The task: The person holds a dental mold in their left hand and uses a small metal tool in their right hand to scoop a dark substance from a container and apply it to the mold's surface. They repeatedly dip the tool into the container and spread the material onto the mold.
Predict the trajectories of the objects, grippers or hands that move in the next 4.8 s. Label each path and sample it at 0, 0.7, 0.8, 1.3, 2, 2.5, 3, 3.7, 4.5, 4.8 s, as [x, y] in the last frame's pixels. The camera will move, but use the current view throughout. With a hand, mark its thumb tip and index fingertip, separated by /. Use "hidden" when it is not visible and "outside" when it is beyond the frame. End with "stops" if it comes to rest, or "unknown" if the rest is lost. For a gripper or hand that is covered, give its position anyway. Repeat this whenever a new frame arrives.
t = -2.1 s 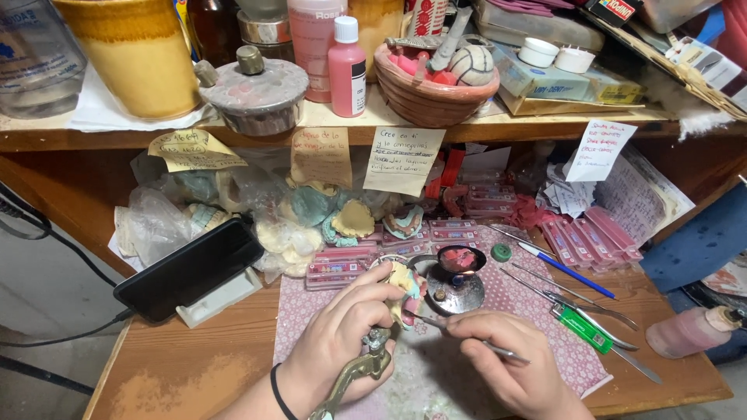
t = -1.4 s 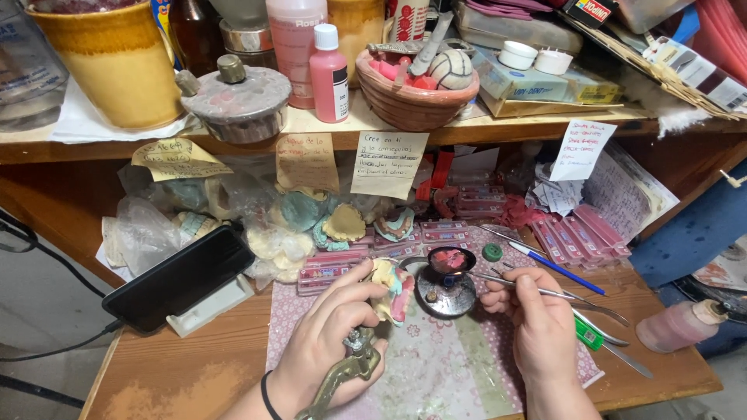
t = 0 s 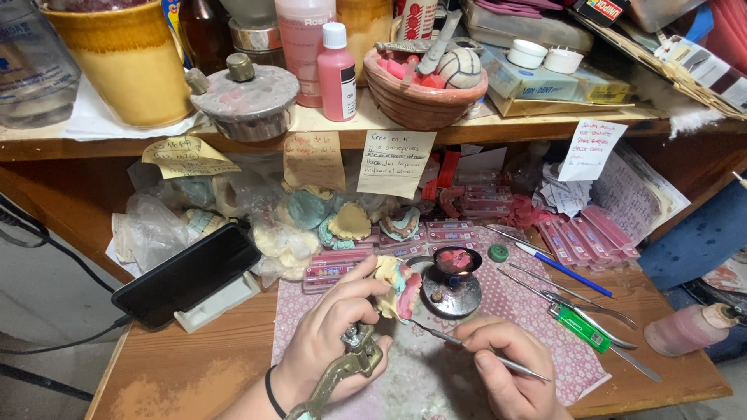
metal wax spatula: [479, 350] [516, 318] [539, 296] [536, 292] [483, 350] [486, 348] [490, 344] [465, 336] [457, 320] [472, 332]
right hand: [483, 355]/[471, 348] [518, 315]/[509, 317] [540, 284]/[523, 284] [531, 280]/[515, 279] [497, 356]/[479, 347] [502, 354]/[486, 345] [506, 350]/[486, 340] [465, 342]/[447, 328] [452, 325]/[443, 317] [470, 331]/[451, 329]

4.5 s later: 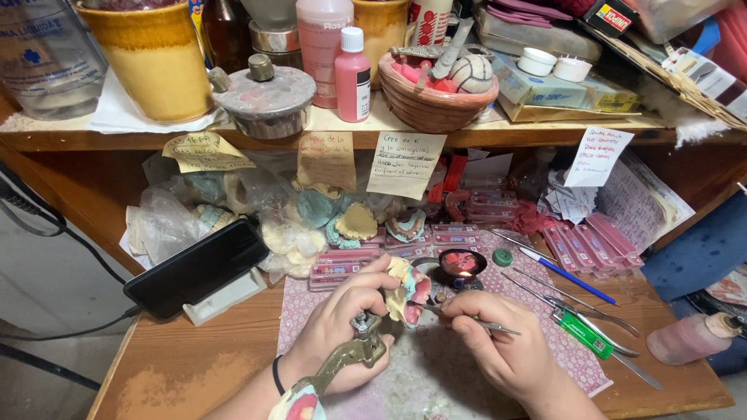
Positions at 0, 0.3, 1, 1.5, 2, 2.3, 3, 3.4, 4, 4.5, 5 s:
metal wax spatula: [463, 317] [478, 329] [522, 280] [529, 290] [487, 322] [483, 324] [474, 330] [480, 328] [477, 322] [537, 292] [531, 279]
right hand: [459, 321]/[449, 314] [476, 328]/[457, 326] [536, 272]/[517, 274] [542, 280]/[520, 282] [492, 320]/[476, 315] [482, 329]/[467, 321] [476, 336]/[461, 327] [492, 325]/[475, 322] [491, 315]/[476, 319] [549, 286]/[531, 284] [541, 268]/[526, 271]

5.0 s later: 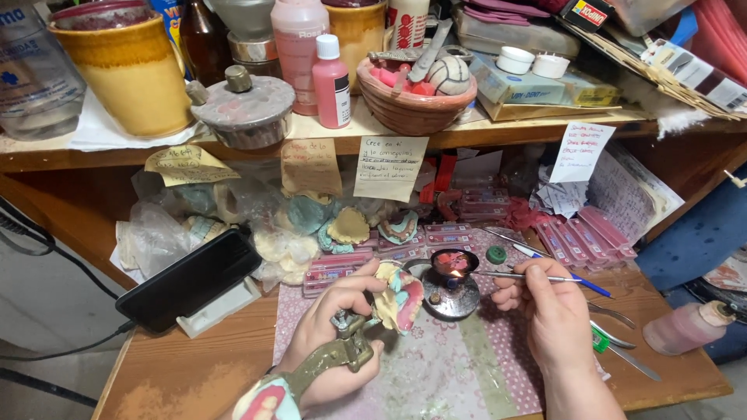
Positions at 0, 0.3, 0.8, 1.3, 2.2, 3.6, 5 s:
dental molds on brass articulator: [354, 345] [347, 347] [346, 350] [346, 350] [311, 314] [337, 315] [364, 336]
metal wax spatula: [523, 276] [504, 314] [478, 324] [538, 287] [543, 286] [556, 289] [548, 283]
left hand: [370, 339]/[365, 316] [372, 348]/[362, 317] [377, 352]/[362, 324] [374, 354]/[362, 322] [343, 334]/[349, 300] [343, 313]/[367, 324] [347, 321]/[387, 318]
right hand: [532, 266]/[518, 269] [525, 302]/[505, 309] [502, 309]/[484, 312] [548, 279]/[531, 279] [562, 279]/[546, 279] [558, 286]/[546, 280] [549, 274]/[528, 262]

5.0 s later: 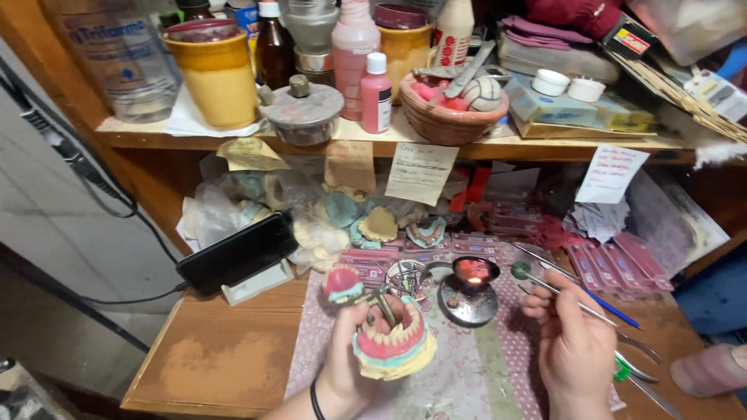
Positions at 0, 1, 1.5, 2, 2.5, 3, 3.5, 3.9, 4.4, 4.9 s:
dental molds on brass articulator: [381, 321] [386, 336] [384, 338] [385, 339] [385, 339] [387, 340] [384, 339] [390, 333] [397, 334] [398, 336]
metal wax spatula: [566, 297] [541, 316] [474, 354] [475, 350] [477, 354] [475, 343] [546, 293] [540, 292] [528, 334] [495, 354]
left hand: [367, 305]/[404, 309] [367, 327]/[416, 335] [366, 326]/[413, 326] [368, 329]/[418, 336] [368, 330]/[416, 331] [372, 332]/[414, 330] [365, 330]/[410, 330] [373, 327]/[415, 321] [385, 334]/[421, 324] [434, 388]/[388, 333]
right hand: [567, 289]/[548, 275] [548, 311]/[532, 306] [492, 354]/[478, 348] [492, 348]/[479, 344] [494, 352]/[481, 349] [497, 339]/[482, 337] [545, 283]/[534, 283] [540, 285]/[531, 284] [550, 334]/[531, 329] [518, 352]/[500, 349]

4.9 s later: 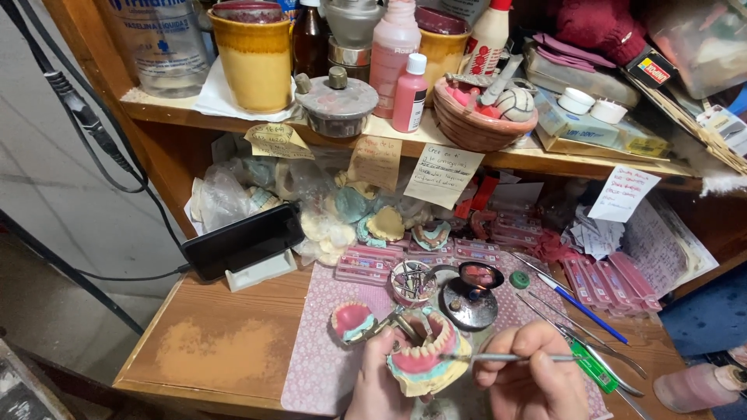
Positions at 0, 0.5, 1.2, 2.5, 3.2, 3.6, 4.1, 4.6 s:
dental molds on brass articulator: [403, 335] [403, 337] [399, 341] [402, 344] [403, 348] [408, 348] [405, 351] [380, 340]
metal wax spatula: [511, 357] [509, 363] [504, 343] [508, 347] [516, 353] [519, 361] [538, 375] [561, 290]
left hand: [435, 389]/[393, 332] [389, 331]/[424, 331] [381, 337]/[406, 336] [381, 341]/[403, 333] [387, 343]/[409, 335] [391, 341]/[419, 339] [385, 343]/[409, 341] [366, 332]/[392, 338]
right hand: [535, 356]/[516, 353] [527, 362]/[510, 357] [523, 339]/[507, 338] [522, 340]/[508, 342] [521, 343]/[511, 348] [522, 351]/[510, 357] [542, 367]/[527, 369] [554, 287]/[545, 283]

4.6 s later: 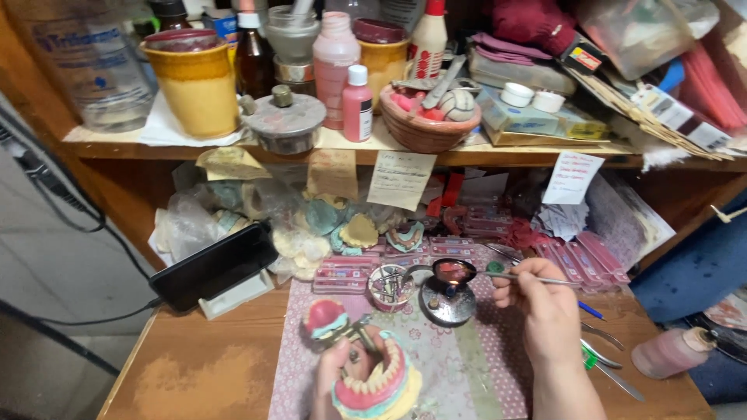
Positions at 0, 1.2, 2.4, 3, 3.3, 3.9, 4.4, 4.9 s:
dental molds on brass articulator: [360, 349] [321, 328] [331, 333] [340, 336] [343, 334] [350, 341] [344, 346] [344, 345]
metal wax spatula: [521, 278] [530, 351] [518, 339] stops
round metal alcohol burner: [447, 303] [457, 314] [452, 318] stops
left hand: [345, 343]/[371, 345] [294, 318]/[342, 329] [336, 334]/[358, 333] [349, 344]/[372, 332] [348, 332]/[378, 323] [268, 315]/[358, 312] [248, 312]/[340, 305] [249, 316]/[334, 306]
right hand: [521, 274]/[513, 272] [532, 329]/[531, 345] [490, 364]/[488, 364] [392, 376]/[382, 352] [400, 363]/[385, 357] [408, 365]/[393, 367] [402, 366]/[386, 367] [402, 363]/[389, 365]

